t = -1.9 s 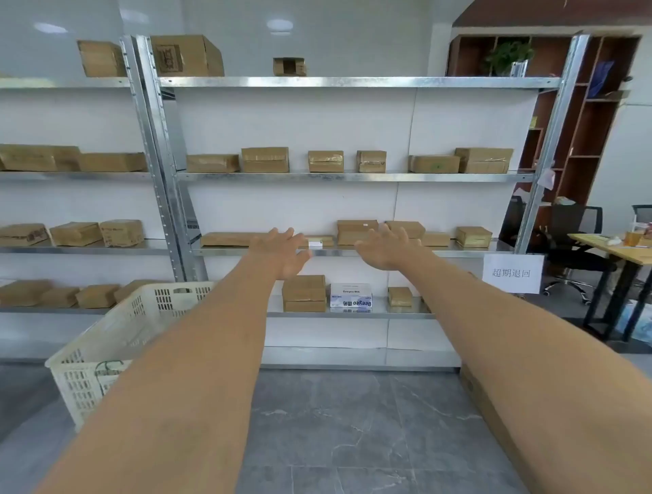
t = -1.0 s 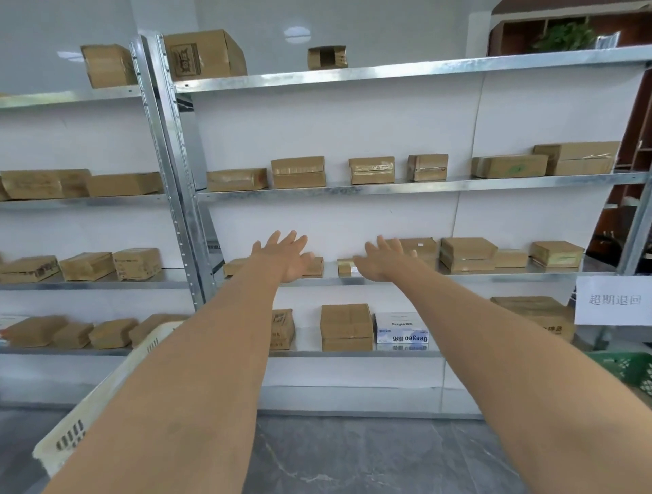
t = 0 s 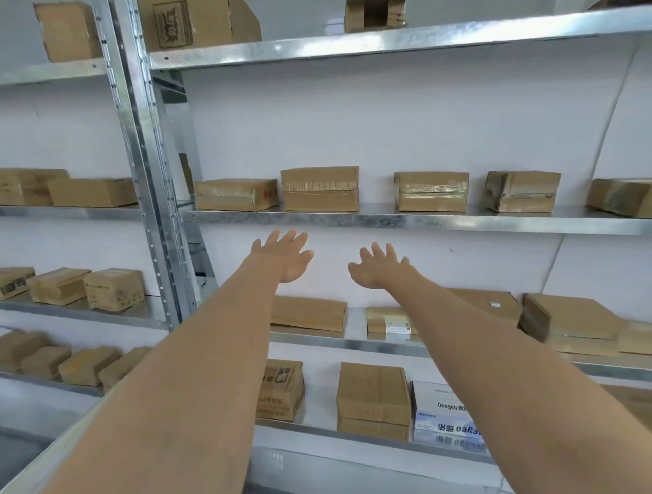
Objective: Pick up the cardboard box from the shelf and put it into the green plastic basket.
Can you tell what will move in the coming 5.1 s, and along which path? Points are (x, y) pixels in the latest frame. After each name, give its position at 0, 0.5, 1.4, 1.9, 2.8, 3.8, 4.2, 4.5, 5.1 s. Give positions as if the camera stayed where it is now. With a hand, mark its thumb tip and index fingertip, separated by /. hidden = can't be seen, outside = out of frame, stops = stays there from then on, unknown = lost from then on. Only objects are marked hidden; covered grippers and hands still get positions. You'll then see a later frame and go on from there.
cardboard box with red lettering: (235, 195) (235, 195) (235, 195) (238, 194) (243, 180) (242, 180) (240, 179) (245, 195) (244, 184)
left hand: (307, 248)/(304, 231) (276, 220)/(277, 207) (202, 173)/(194, 164) (215, 190)/(209, 178) (210, 186)/(212, 178) (204, 179)/(210, 186) (199, 166)/(210, 171) (208, 187)/(217, 188) (213, 186)/(217, 181)
right hand: (354, 263)/(364, 247) (300, 223)/(309, 211) (239, 181)/(260, 169) (255, 180)/(268, 195) (272, 189)/(270, 178) (268, 165)/(277, 176) (278, 175)/(276, 179) (285, 200)/(279, 187) (279, 185)/(272, 182)

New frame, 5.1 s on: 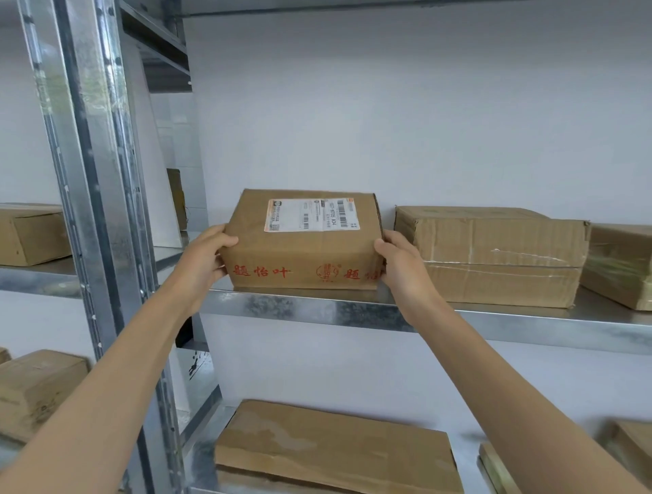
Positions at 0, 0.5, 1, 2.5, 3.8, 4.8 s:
cardboard box with green lettering and pink note: (493, 257) (493, 257) (493, 257) (493, 257) (502, 256) (512, 246)
left hand: (236, 239)/(243, 227) (242, 273)/(231, 234) (243, 276)/(234, 242) (444, 241)/(420, 203) (442, 205)/(435, 263) (435, 279)/(441, 219)
right hand: (379, 243)/(364, 236) (370, 279)/(371, 228) (374, 283)/(371, 240) (574, 264)/(601, 222) (622, 212)/(578, 234) (609, 285)/(603, 261)

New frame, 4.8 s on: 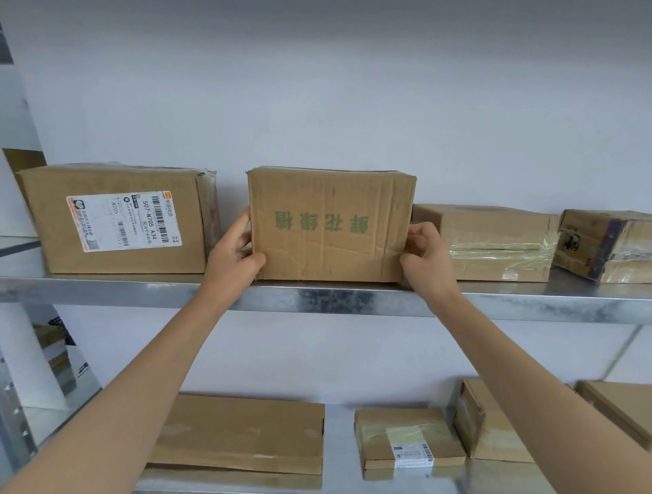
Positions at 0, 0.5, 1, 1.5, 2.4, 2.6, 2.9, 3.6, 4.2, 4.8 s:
cardboard box with green lettering and pink note: (331, 225) (331, 213) (330, 207) (330, 240) (328, 206) (327, 207) (329, 213) (331, 217) stops
left hand: (257, 258)/(260, 201) (266, 241)/(257, 209) (248, 215)/(252, 210) (236, 214)/(249, 233) (248, 235)/(252, 183) (247, 245)/(248, 184) (247, 258)/(252, 198) (246, 250)/(254, 199) (242, 232)/(247, 200) (243, 233)/(247, 202)
right hand: (409, 258)/(398, 236) (403, 209)/(388, 216) (407, 216)/(391, 218) (409, 263)/(385, 241) (408, 228)/(387, 194) (412, 235)/(396, 200) (411, 219)/(387, 210) (417, 223)/(395, 209) stops

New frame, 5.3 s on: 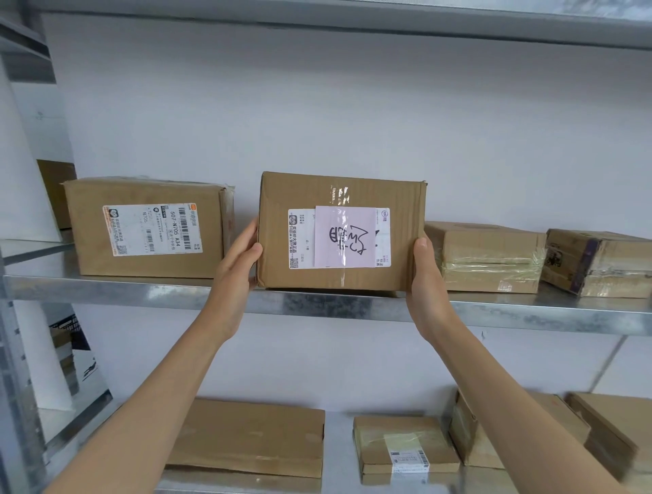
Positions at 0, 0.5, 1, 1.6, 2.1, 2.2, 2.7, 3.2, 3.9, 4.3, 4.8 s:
cardboard box with green lettering and pink note: (341, 232) (342, 241) (342, 296) (382, 325) (474, 378) (528, 402) outside outside outside outside outside
left hand: (259, 243)/(265, 214) (245, 245)/(249, 218) (243, 299)/(249, 276) (280, 308)/(285, 299) (357, 342)/(366, 334) (400, 357)/(410, 348) outside outside outside outside outside
right hand: (418, 240)/(402, 223) (436, 245)/(415, 229) (437, 288)/(419, 273) (484, 309)/(453, 308) (593, 379)/(553, 384) outside/(610, 415) outside unknown

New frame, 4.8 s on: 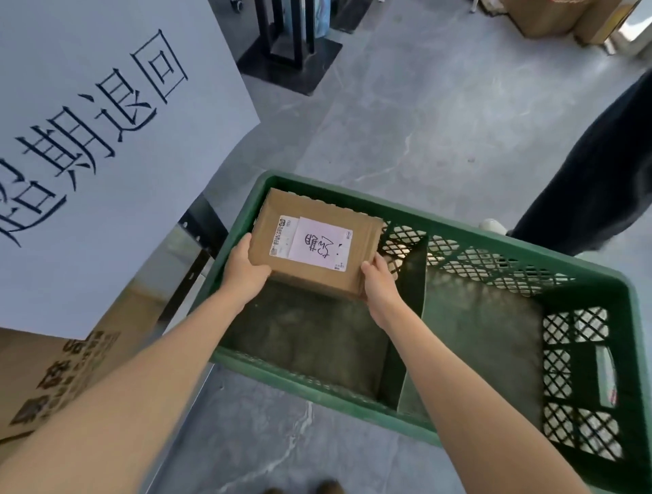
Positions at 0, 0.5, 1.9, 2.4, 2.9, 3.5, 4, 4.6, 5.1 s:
cardboard box with green lettering and pink note: (315, 243) (314, 252) (315, 311) (315, 311) hidden hidden hidden hidden hidden

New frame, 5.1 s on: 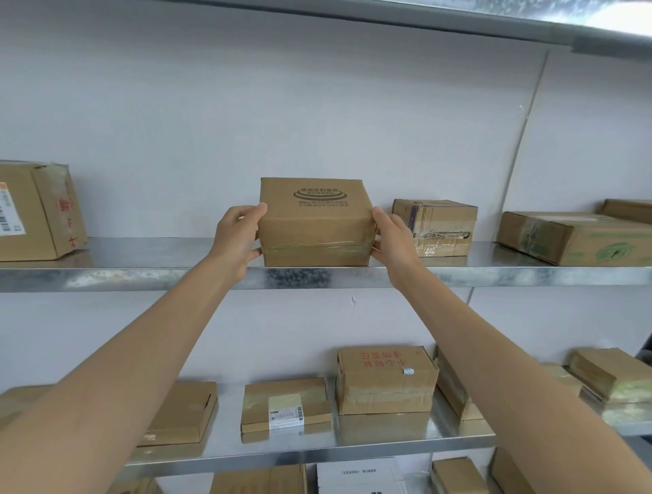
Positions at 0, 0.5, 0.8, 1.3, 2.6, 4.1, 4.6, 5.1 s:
small taped cardboard box with oval logo: (317, 222) (321, 210) (327, 206) (329, 218) (335, 222) (434, 225) outside outside
left hand: (267, 205)/(265, 213) (269, 210)/(275, 197) (271, 221)/(278, 188) (275, 234)/(276, 203) (277, 243)/(281, 224) (366, 238)/(373, 206) (597, 337)/(601, 304) outside
right hand: (371, 211)/(368, 225) (377, 224)/(365, 213) (385, 234)/(373, 206) (381, 219)/(382, 226) (386, 254)/(382, 210) (509, 263)/(506, 222) outside outside

